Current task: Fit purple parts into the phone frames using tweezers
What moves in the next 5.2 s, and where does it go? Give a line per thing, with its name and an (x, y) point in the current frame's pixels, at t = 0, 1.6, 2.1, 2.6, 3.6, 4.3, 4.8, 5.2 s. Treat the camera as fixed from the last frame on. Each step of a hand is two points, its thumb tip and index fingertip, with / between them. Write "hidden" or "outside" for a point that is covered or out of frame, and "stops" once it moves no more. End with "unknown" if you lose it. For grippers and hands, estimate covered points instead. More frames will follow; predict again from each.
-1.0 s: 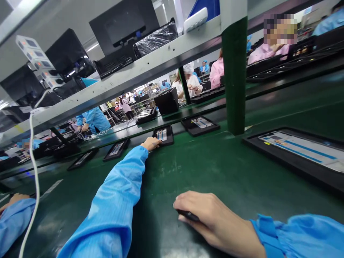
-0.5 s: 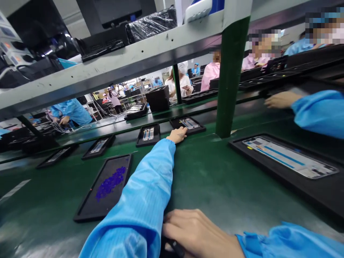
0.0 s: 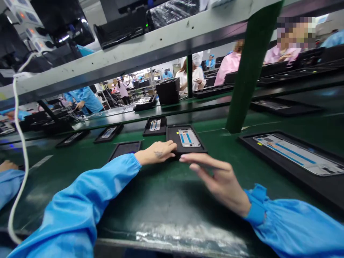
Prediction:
black tweezers: (200, 164) hidden hidden (182, 142) (180, 159) (179, 157) (182, 154) (178, 157)
black tray: (185, 140) (175, 208) stops
silver phone frame with blue strips: (188, 138) (174, 189) (174, 189) (174, 189) (174, 189) (174, 189) (183, 209) (185, 210)
left hand: (174, 154)/(174, 151) (118, 162)/(119, 163) (123, 163)/(124, 165) (160, 166)/(164, 170) (163, 168)/(164, 167) (161, 166)/(163, 167) (175, 237)/(181, 223) (176, 255)/(187, 225)

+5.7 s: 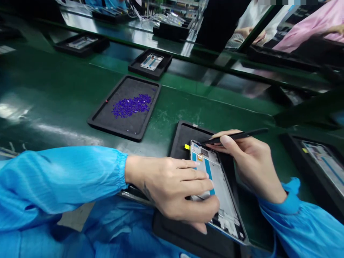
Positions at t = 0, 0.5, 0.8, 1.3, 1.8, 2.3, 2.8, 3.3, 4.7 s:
black tweezers: (234, 137) (232, 138) (233, 138) (233, 139) (233, 140) (232, 140) (233, 140) (237, 138) (277, 175)
black tray: (202, 190) (202, 190) (202, 190) (202, 190) (202, 190) (202, 190) (202, 190) (202, 190) (220, 119)
silver phone frame with blue strips: (216, 189) (214, 189) (214, 189) (213, 188) (213, 187) (213, 187) (213, 187) (213, 188) (230, 123)
left hand: (202, 229)/(209, 211) (205, 234)/(211, 212) (204, 233)/(208, 209) (204, 257)/(211, 200) (206, 255)/(210, 200) (206, 257)/(211, 199) outside/(211, 202) (207, 254)/(211, 201) (184, 139)/(178, 131)
right hand: (219, 135)/(214, 137) (216, 137)/(212, 139) (217, 137)/(212, 140) (217, 138)/(211, 138) (216, 138)/(210, 141) (216, 139)/(209, 141) (216, 139)/(210, 139) (220, 136)/(213, 136) (268, 173)/(248, 159)

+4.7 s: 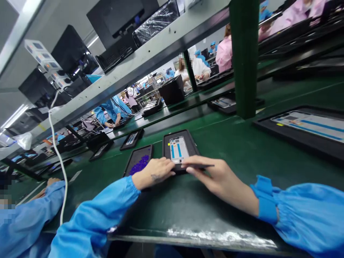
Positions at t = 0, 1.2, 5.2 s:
black tweezers: (196, 166) (195, 212) hidden
black tray: (180, 149) (132, 139) (132, 139)
silver phone frame with blue strips: (178, 150) (166, 128) (166, 128)
black tray: (228, 104) (218, 108) (181, 199)
silver phone frame with blue strips: (225, 102) (214, 106) (184, 202)
left hand: (174, 173)/(170, 169) (223, 121)/(222, 115) (145, 163)/(147, 166)
right hand: (188, 167)/(180, 165) (188, 212)/(194, 220) unknown

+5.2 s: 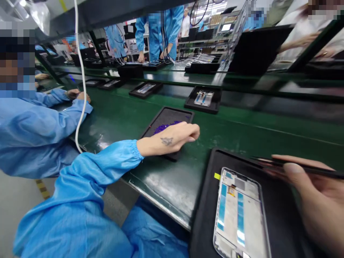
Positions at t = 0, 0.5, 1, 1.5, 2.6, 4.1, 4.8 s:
black tweezers: hidden outside (312, 189) (310, 188) (307, 184) (277, 174) (282, 177)
silver phone frame with blue strips: (241, 215) (241, 215) (241, 215) (241, 215) (241, 215) (262, 235) (263, 236)
left hand: (194, 138)/(194, 143) (250, 169)/(243, 168) (250, 172)/(246, 168) (251, 176)/(244, 170) (241, 166)/(240, 156) outside/(265, 255) outside/(265, 255)

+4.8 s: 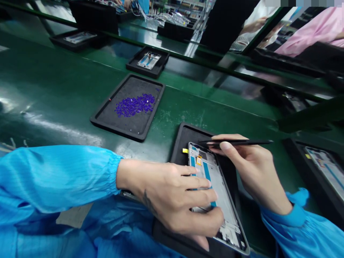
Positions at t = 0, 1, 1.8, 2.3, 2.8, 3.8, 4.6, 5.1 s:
black tweezers: (235, 143) (233, 143) (233, 144) (239, 141) (250, 135) (233, 190) (219, 202) (212, 209)
black tray: (203, 193) (203, 193) (203, 193) (203, 193) (205, 194) (193, 81) (180, 72) (180, 72)
silver phone frame with blue strips: (216, 196) (220, 195) (222, 195) (212, 195) (192, 177) (190, 78) (180, 70) (180, 70)
black tray with phone frame: (283, 100) (283, 100) (283, 100) (283, 100) (283, 100) (283, 100) (285, 96) (259, 99)
left hand: outside/(215, 210) outside/(216, 206) outside/(217, 203) outside/(213, 209) (197, 256)/(195, 216) (191, 93)/(193, 86) (276, 118)/(280, 110) (242, 107)/(243, 102)
right hand: (218, 141)/(211, 140) (216, 140)/(209, 143) (216, 141)/(208, 144) (222, 139)/(215, 137) (237, 132)/(225, 131) (230, 189)/(213, 180) (191, 198)/(202, 205) (207, 203)/(202, 197)

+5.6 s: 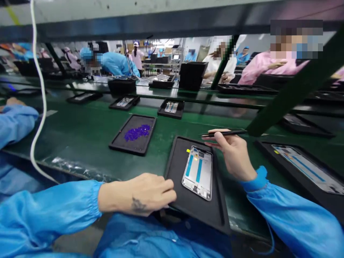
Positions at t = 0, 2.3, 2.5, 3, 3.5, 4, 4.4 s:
black tweezers: (225, 134) hidden (208, 129) (210, 147) (204, 146) (202, 146) (207, 145)
black tray with phone frame: (196, 179) (187, 180) stops
left hand: (166, 200)/(165, 197) (145, 131)/(147, 135) (165, 138)/(167, 142) (185, 147)/(182, 148) (185, 148)/(183, 150) (187, 150)/(184, 151) (184, 148)/(184, 147)

